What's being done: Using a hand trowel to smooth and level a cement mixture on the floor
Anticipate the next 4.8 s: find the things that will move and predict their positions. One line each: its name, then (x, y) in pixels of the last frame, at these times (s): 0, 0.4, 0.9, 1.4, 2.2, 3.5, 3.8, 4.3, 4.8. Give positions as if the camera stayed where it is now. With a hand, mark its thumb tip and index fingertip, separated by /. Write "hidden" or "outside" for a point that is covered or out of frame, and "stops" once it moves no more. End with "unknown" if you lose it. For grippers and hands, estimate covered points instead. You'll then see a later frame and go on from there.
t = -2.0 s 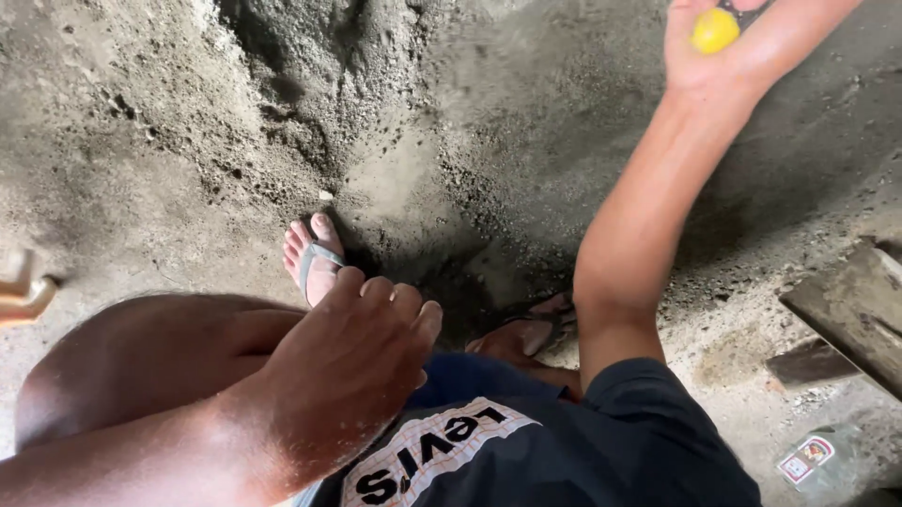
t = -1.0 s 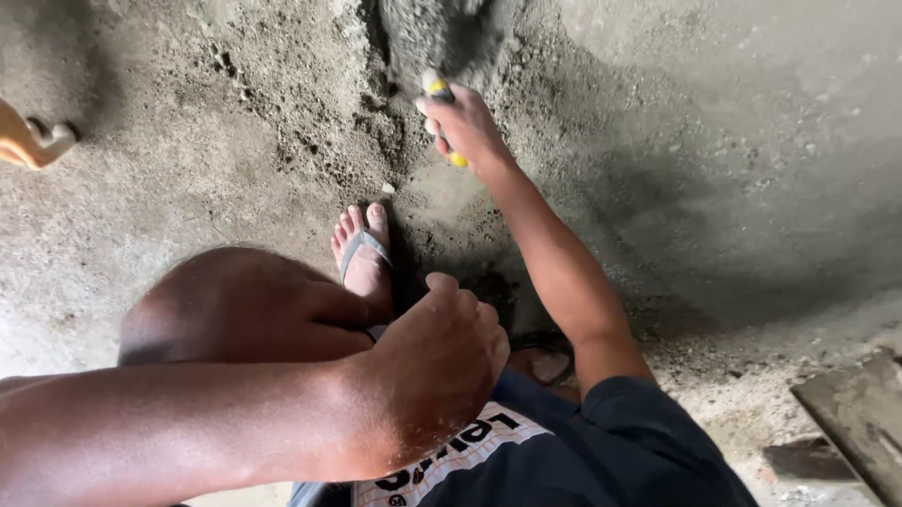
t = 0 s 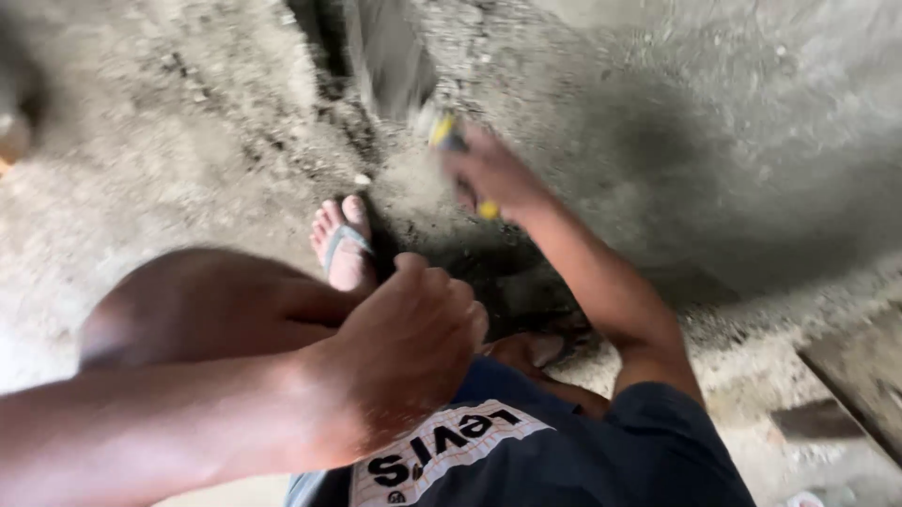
hand trowel with yellow and black handle: (427, 118) (357, 118) (427, 24) (652, 105) (336, 132) (445, 247) (424, 148) (435, 74) (431, 157)
left hand: (464, 343)/(457, 323) (455, 349)/(451, 307) (449, 370)/(453, 328) (435, 379)/(434, 320) (447, 371)/(448, 322) (429, 341)/(422, 301) (432, 377)/(428, 326) (430, 353)/(423, 332) (422, 379)/(435, 315)
right hand: (435, 153)/(445, 164) (356, 150)/(359, 152) (419, 66)/(417, 66) (681, 12)/(657, 44) (332, 153)/(338, 160) (466, 255)/(471, 252) (440, 163)/(436, 159) (432, 101)/(445, 108) unknown

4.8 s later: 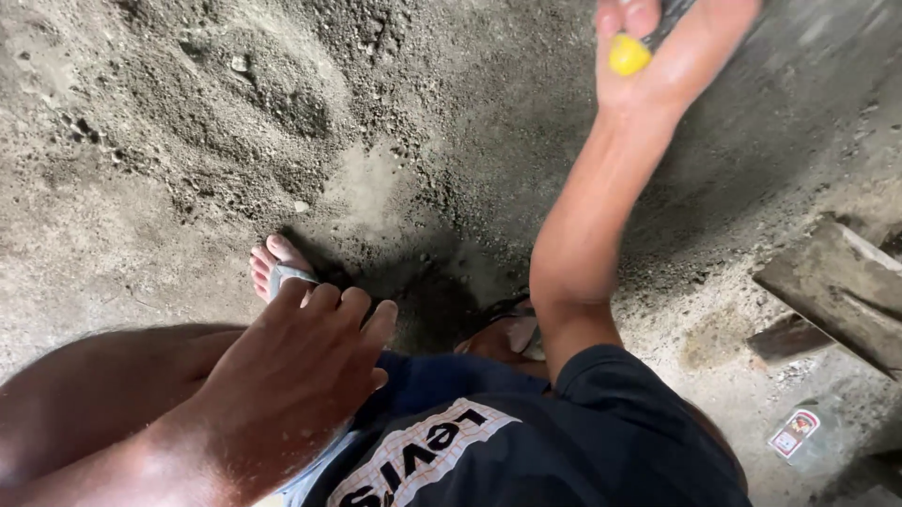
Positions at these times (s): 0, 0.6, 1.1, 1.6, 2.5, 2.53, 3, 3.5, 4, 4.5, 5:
hand trowel with yellow and black handle: (356, 163) (374, 229) (400, 69) (365, 104) (308, 162) (306, 162) (321, 32) (393, 11) (314, 208) (290, 79) outside
left hand: (384, 376)/(383, 310) (391, 350)/(383, 336) (390, 351)/(380, 339) (386, 382)/(387, 308) (369, 331)/(368, 314) (363, 325)/(364, 310) (373, 372)/(368, 321) (404, 360)/(392, 320) (368, 331)/(368, 313) (398, 343)/(392, 307) (398, 358)/(395, 317)

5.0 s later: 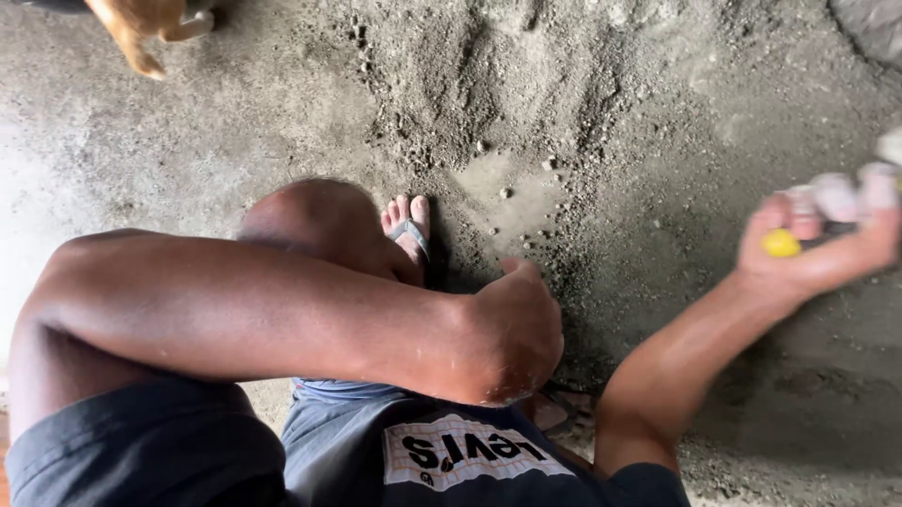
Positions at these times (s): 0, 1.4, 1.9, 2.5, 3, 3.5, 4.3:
hand trowel with yellow and black handle: (885, 158) (846, 262) (541, 188) (619, 164) outside (519, 193) (753, 140)
left hand: (526, 375)/(532, 339) (531, 382)/(537, 350) (546, 375)/(552, 337) (504, 397)/(518, 355) (521, 365)/(512, 346) (525, 362)/(516, 342) (525, 380)/(527, 344)
right hand: (864, 193)/(857, 190) outside/(895, 218) (532, 231)/(527, 218) (594, 171)/(595, 171) outside/(898, 223) (514, 220)/(504, 207) (710, 158)/(719, 171)

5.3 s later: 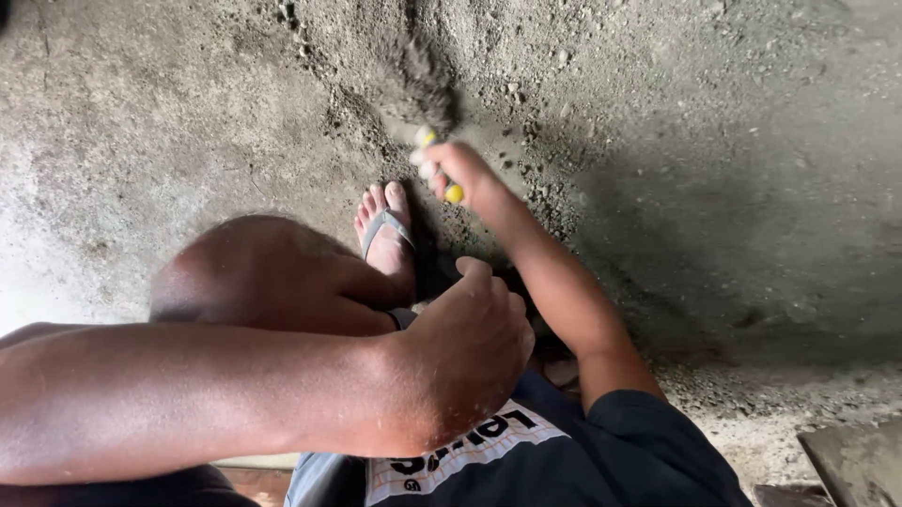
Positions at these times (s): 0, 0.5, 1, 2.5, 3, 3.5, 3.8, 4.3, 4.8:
hand trowel with yellow and black handle: (426, 132) (641, 46) (647, 49) (690, 89) (534, 122) (674, 77) (862, 121) (451, 215) (594, 129)
left hand: (517, 359)/(509, 318) (514, 358)/(515, 317) (514, 336)/(502, 316) (518, 361)/(507, 342) (518, 357)/(505, 336) (515, 359)/(508, 334) (518, 344)/(504, 330) (529, 351)/(517, 324) (529, 360)/(516, 337)
right hand: (417, 157)/(414, 152) (604, 84)/(603, 74) (608, 84)/(615, 73) (649, 112)/(663, 130) (518, 158)/(508, 146) (632, 93)/(632, 95) (824, 116)/(799, 122) (458, 242)/(467, 241) (577, 146)/(567, 138)

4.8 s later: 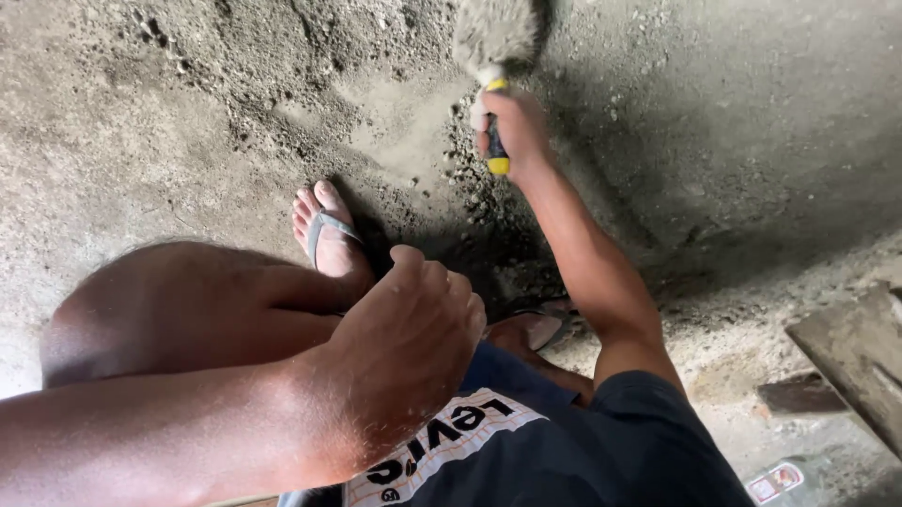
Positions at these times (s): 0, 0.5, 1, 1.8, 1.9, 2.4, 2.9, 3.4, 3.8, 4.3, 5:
hand trowel with yellow and black handle: (495, 76) (711, 19) (382, 153) outside (598, 73) (501, 74) (384, 154) (383, 171) (337, 185) (395, 17) outside
left hand: (465, 332)/(452, 312) (453, 322)/(441, 311) (443, 325)/(429, 306) (447, 348)/(441, 311) (446, 340)/(441, 307) (469, 337)/(464, 300) (472, 336)/(462, 295) (466, 332)/(460, 288) (463, 324)/(445, 288) (465, 346)/(457, 300) (439, 338)/(437, 297)
right hand: (483, 99)/(472, 93) (637, 63)/(643, 51) (367, 183)/(378, 183) (508, 13)/(510, 22) outside/(621, 26) (479, 120)/(474, 118) (389, 171)/(384, 166) (401, 186)/(394, 180) (357, 213)/(347, 205) (398, 54)/(394, 54) outside

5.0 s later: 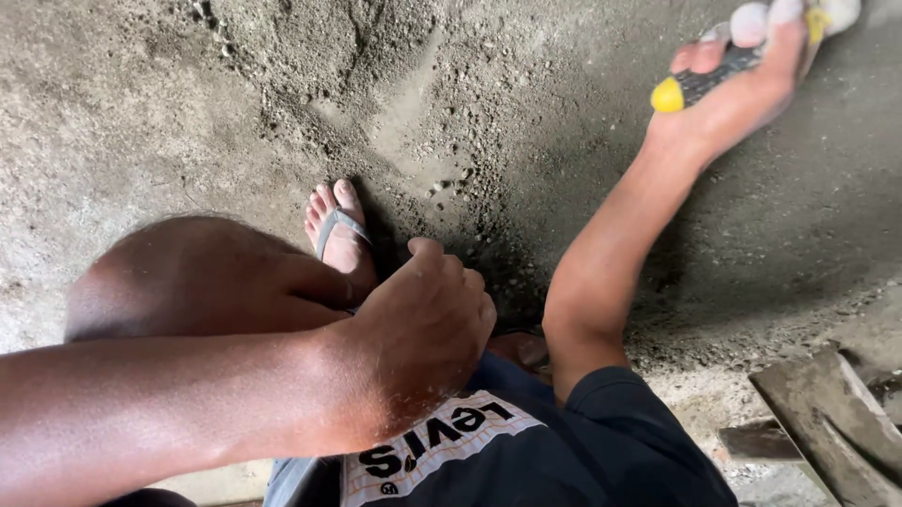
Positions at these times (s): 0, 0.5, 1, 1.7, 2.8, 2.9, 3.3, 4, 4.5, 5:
hand trowel with yellow and black handle: (806, 28) (396, 112) (516, 38) (682, 48) (603, 46) (654, 86) (723, 65) (508, 21) (626, 70) (479, 81)
left hand: (479, 334)/(475, 297) (484, 331)/(471, 308) (481, 354)/(478, 311) (495, 325)/(483, 298) (496, 348)/(490, 307) (493, 347)/(488, 308) (497, 331)/(480, 307) (483, 342)/(469, 317) (494, 332)/(475, 318) (543, 342)/(527, 306)
right hand: (772, 19)/(777, 5) (389, 139)/(386, 129) (510, 42)/(501, 35) (630, 62)/(605, 82) (587, 48)/(587, 46) (685, 23)/(684, 40) (691, 64)/(650, 87) (489, 40)/(483, 38) (663, 16)/(655, 21) (472, 107)/(461, 114)

